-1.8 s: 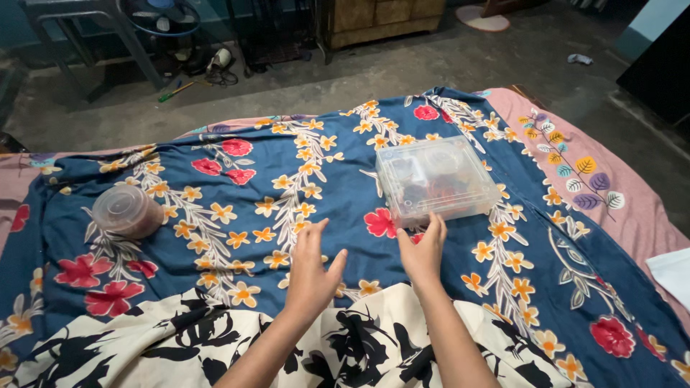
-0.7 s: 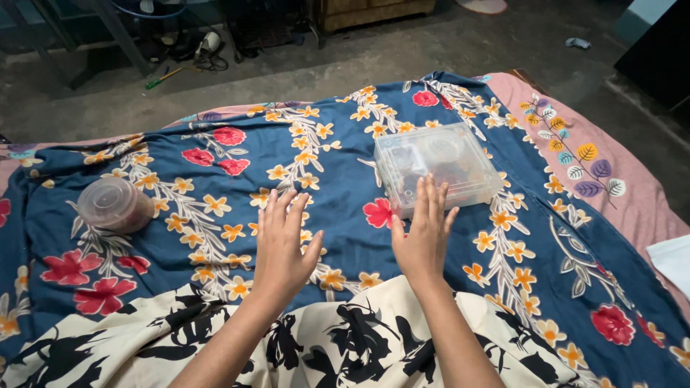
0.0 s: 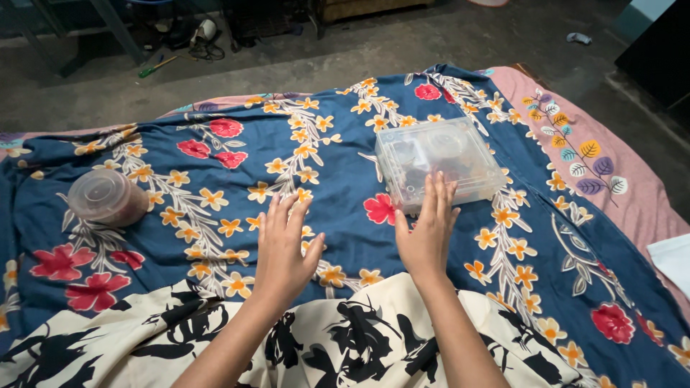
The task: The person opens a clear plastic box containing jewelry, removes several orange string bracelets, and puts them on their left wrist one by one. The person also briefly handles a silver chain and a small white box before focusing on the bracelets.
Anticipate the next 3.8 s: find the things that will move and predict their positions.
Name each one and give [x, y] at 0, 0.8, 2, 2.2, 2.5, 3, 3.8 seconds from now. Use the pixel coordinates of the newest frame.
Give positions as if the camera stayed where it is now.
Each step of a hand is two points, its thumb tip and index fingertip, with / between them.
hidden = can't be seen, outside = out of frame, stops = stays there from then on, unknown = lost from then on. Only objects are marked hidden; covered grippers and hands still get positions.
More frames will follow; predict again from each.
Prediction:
clear plastic hinged box: [439, 164] [439, 164] [445, 153] [449, 153] [455, 155] [453, 154] [440, 154]
left hand: [321, 237]/[308, 200] [360, 220]/[348, 192] [415, 198]/[422, 184] [417, 191]/[428, 172] [424, 146]/[413, 130] [407, 157]/[404, 130] [399, 163]/[402, 160]
right hand: [398, 212]/[431, 176] [431, 204]/[437, 201] [425, 201]/[425, 195] [426, 197]/[434, 184] [424, 200]/[432, 180] [404, 208]/[417, 191] [402, 206]/[412, 191]

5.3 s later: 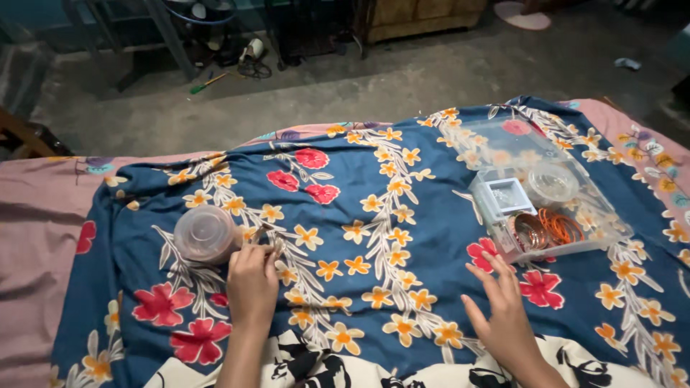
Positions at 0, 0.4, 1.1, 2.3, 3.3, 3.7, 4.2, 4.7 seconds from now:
gold metal bangles: [265, 238] [257, 229] [240, 228] stops
small white square display case: [506, 196] [506, 196] [506, 196] [527, 196] [223, 292] [208, 281] stops
left hand: [274, 255]/[272, 251] [273, 241]/[269, 237] [416, 259]/[409, 240] [347, 240]/[346, 230] [129, 276]/[127, 266] [139, 271]/[135, 263] [255, 231]/[256, 225] [417, 236]/[414, 228]
right hand: [464, 299]/[471, 265] [464, 300]/[466, 267] [504, 261]/[506, 240] [534, 209]/[548, 193] [248, 297]/[254, 291] [242, 305]/[244, 296] [515, 253]/[513, 240] [543, 216]/[552, 206]

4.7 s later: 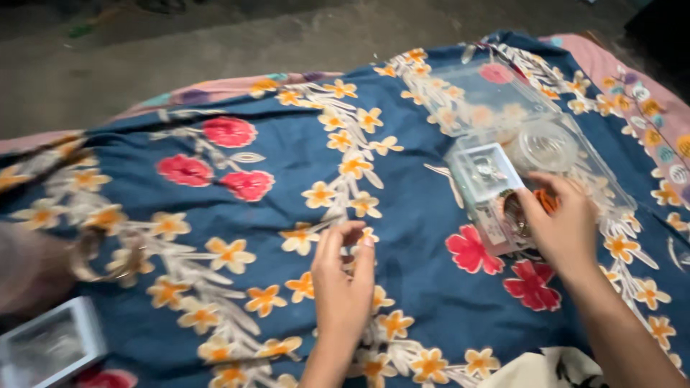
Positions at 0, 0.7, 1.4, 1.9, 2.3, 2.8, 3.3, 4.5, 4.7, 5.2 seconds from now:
larger white square display case: [488, 171] [502, 158] [404, 239] [135, 351] [77, 314] [63, 330] stops
left hand: [366, 238]/[362, 226] [371, 238]/[367, 220] [305, 342]/[291, 298] outside outside outside outside [573, 249]/[565, 224] [562, 223]/[556, 192] [550, 180]/[552, 128]
right hand: [521, 188]/[532, 174] [525, 165]/[536, 149] [461, 259]/[477, 227] [188, 337]/[190, 322] [136, 300]/[143, 287] [275, 322]/[266, 301] [507, 256]/[503, 239] [542, 228]/[543, 206] [555, 223]/[567, 197] [562, 207]/[583, 177]

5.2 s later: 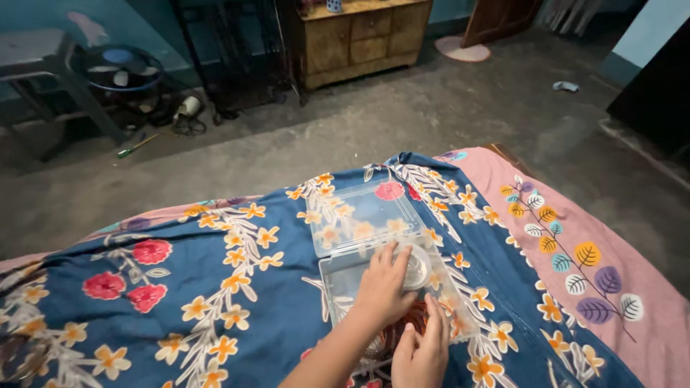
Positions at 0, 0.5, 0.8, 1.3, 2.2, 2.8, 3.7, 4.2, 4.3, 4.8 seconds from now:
small round clear container: [410, 267] [387, 283] [264, 342] outside outside outside stops
left hand: [412, 296]/[407, 247] [385, 314]/[369, 253] [273, 377]/[230, 311] outside outside outside outside outside outside/[327, 385] outside/[315, 380]
right hand: [412, 327]/[430, 297] [410, 324]/[425, 303] [304, 354]/[313, 328] outside outside outside outside/[390, 379] [367, 369]/[364, 353] [361, 358]/[358, 349] [340, 356]/[360, 337]

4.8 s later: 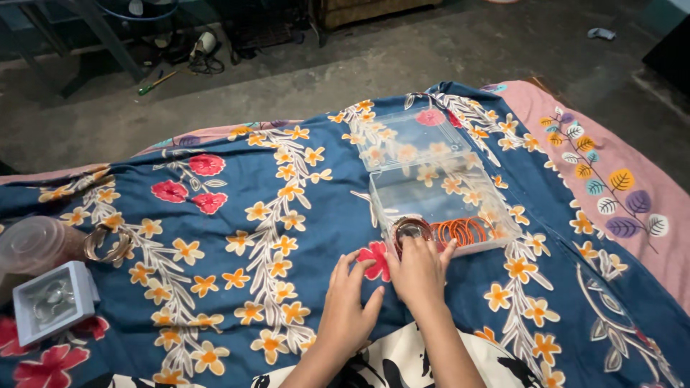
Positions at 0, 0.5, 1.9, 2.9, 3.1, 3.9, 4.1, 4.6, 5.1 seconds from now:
bunch of orange bangles: [459, 232] [471, 223] [458, 229] [486, 223] [485, 217] [352, 315] [321, 332] [282, 340] [233, 343]
left hand: [380, 291]/[371, 262] [383, 293]/[375, 266] [378, 296]/[372, 278] [377, 297]/[371, 279] [377, 295]/[371, 277] [341, 319]/[338, 296] [316, 326]/[310, 297] [296, 334]/[281, 301] [252, 325]/[238, 295]
right hand: [386, 252]/[403, 237] [436, 224]/[439, 220] [455, 228]/[473, 207] [485, 215]/[513, 188] [488, 215]/[513, 188] [344, 328]/[362, 285] [311, 359]/[323, 299] [300, 360]/[309, 319] [285, 371]/[290, 340]

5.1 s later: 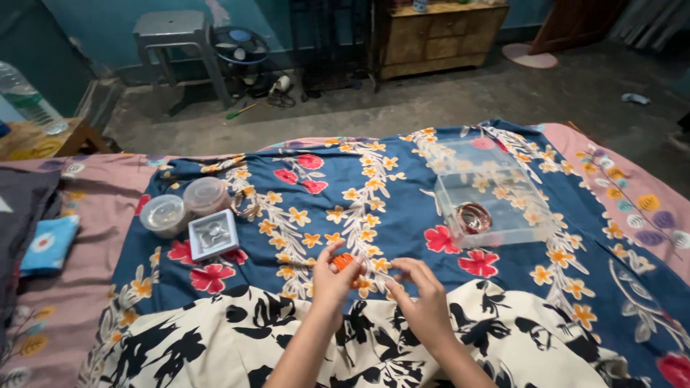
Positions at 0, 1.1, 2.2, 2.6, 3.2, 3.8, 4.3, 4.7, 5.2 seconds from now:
bunch of orange bangles: [345, 267] [158, 254] [200, 241] [200, 241] [200, 241] [169, 254] [166, 252] [319, 217] [358, 244]
red and gold patterned bangles: [472, 218] [472, 218] [472, 218] [477, 219] [482, 202] [398, 257] [400, 270] [398, 251] [404, 257]
left hand: [359, 257]/[344, 241] [178, 267]/[167, 225] [468, 223]/[457, 188] [455, 222]/[450, 202] [366, 230]/[362, 215] [191, 269]/[179, 250] [176, 257]/[168, 267] [320, 245]/[328, 238] [364, 274]/[360, 264]
right hand: [389, 285]/[393, 263] [381, 306]/[375, 290] [486, 228]/[485, 220] [467, 239]/[472, 231] [479, 212]/[490, 208] [409, 271]/[404, 263] [398, 285]/[397, 268] [393, 266]/[390, 253] [494, 223]/[499, 216]

